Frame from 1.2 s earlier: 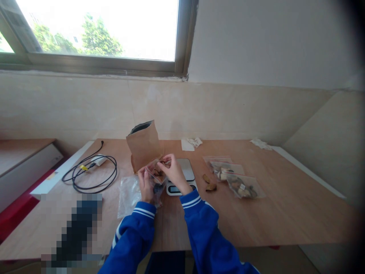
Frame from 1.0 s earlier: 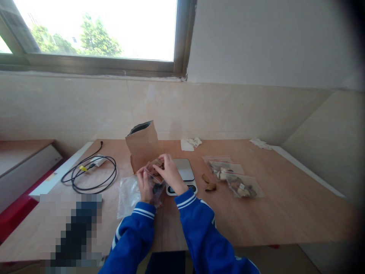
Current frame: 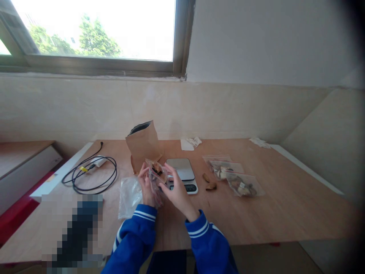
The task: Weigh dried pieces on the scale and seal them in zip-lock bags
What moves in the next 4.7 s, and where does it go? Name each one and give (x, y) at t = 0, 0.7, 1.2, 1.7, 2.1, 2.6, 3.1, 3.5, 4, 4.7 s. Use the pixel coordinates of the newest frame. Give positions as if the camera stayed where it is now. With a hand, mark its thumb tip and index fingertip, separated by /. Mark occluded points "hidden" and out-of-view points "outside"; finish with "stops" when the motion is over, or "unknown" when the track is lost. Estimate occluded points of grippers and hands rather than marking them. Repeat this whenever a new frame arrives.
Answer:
clear zip-lock bag of dark dried pieces: (156, 180) (171, 193) (175, 194) (179, 192) (180, 189) (180, 191) (181, 191) stops
left hand: (147, 177)/(148, 171) (155, 178)/(156, 183) (156, 182)/(160, 183) (170, 184)/(172, 184) (163, 179)/(165, 181) (164, 180)/(166, 181) (164, 180)/(164, 180) (165, 181)/(164, 182) stops
right hand: (161, 184)/(164, 165) (182, 187)/(184, 189) (191, 182)/(189, 184) (191, 182)/(190, 180) (200, 179)/(198, 183) (199, 182)/(197, 183) (200, 183)/(196, 183) (203, 182)/(201, 181) stops

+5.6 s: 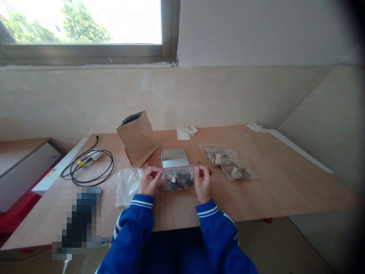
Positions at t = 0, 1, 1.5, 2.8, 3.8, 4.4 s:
right hand: (197, 170)/(196, 168) (198, 170)/(196, 169) (198, 170)/(194, 168) (193, 170)/(193, 170) (190, 170)/(190, 167) (188, 172)/(186, 172)

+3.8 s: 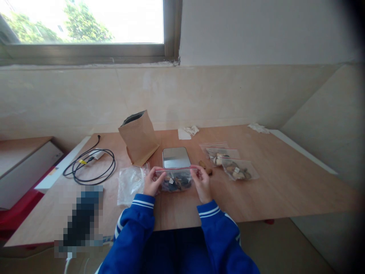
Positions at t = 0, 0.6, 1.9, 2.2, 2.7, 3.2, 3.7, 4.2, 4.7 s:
left hand: (165, 173)/(164, 172) (165, 172)/(164, 173) (168, 174)/(166, 175) (167, 175)/(165, 175) (168, 175)/(165, 176) (168, 175)/(165, 176) (170, 177)/(168, 177) (170, 177)/(169, 177) (171, 179)/(170, 179)
right hand: (192, 170)/(191, 167) (189, 171)/(187, 171) (189, 172)/(187, 173) (189, 173)/(186, 173) (186, 174)/(186, 175) (186, 173)/(185, 174) (184, 176)/(184, 176) (184, 176)/(183, 176) (181, 179)/(180, 181)

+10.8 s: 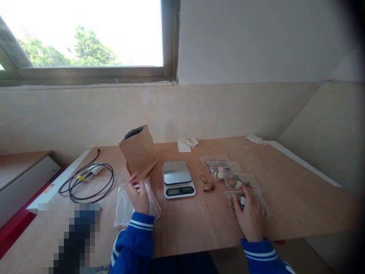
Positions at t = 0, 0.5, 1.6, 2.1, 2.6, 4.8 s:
brown paper pouch with red label: (139, 153) (140, 153) (147, 156) (147, 157) (147, 157) (161, 179)
left hand: (142, 180)/(137, 176) (145, 175)/(135, 170) (141, 179)/(134, 168) (141, 180)/(134, 168) (141, 179)/(134, 168) (143, 176)/(140, 171)
right hand: (234, 197)/(244, 187) (236, 192)/(244, 182) (191, 174)/(187, 172) (193, 180)/(194, 168) (194, 183)/(193, 172) (156, 180)/(156, 178)

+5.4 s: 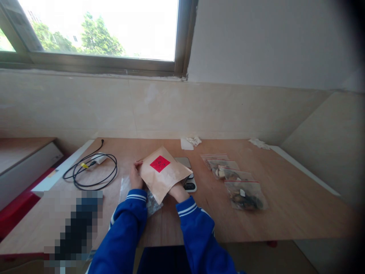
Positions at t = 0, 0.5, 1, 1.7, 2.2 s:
brown paper pouch with red label: (163, 172) (162, 171) (162, 169) (158, 155) (157, 154)
dark brown dried piece: hidden hidden (173, 183) (174, 179) (170, 171)

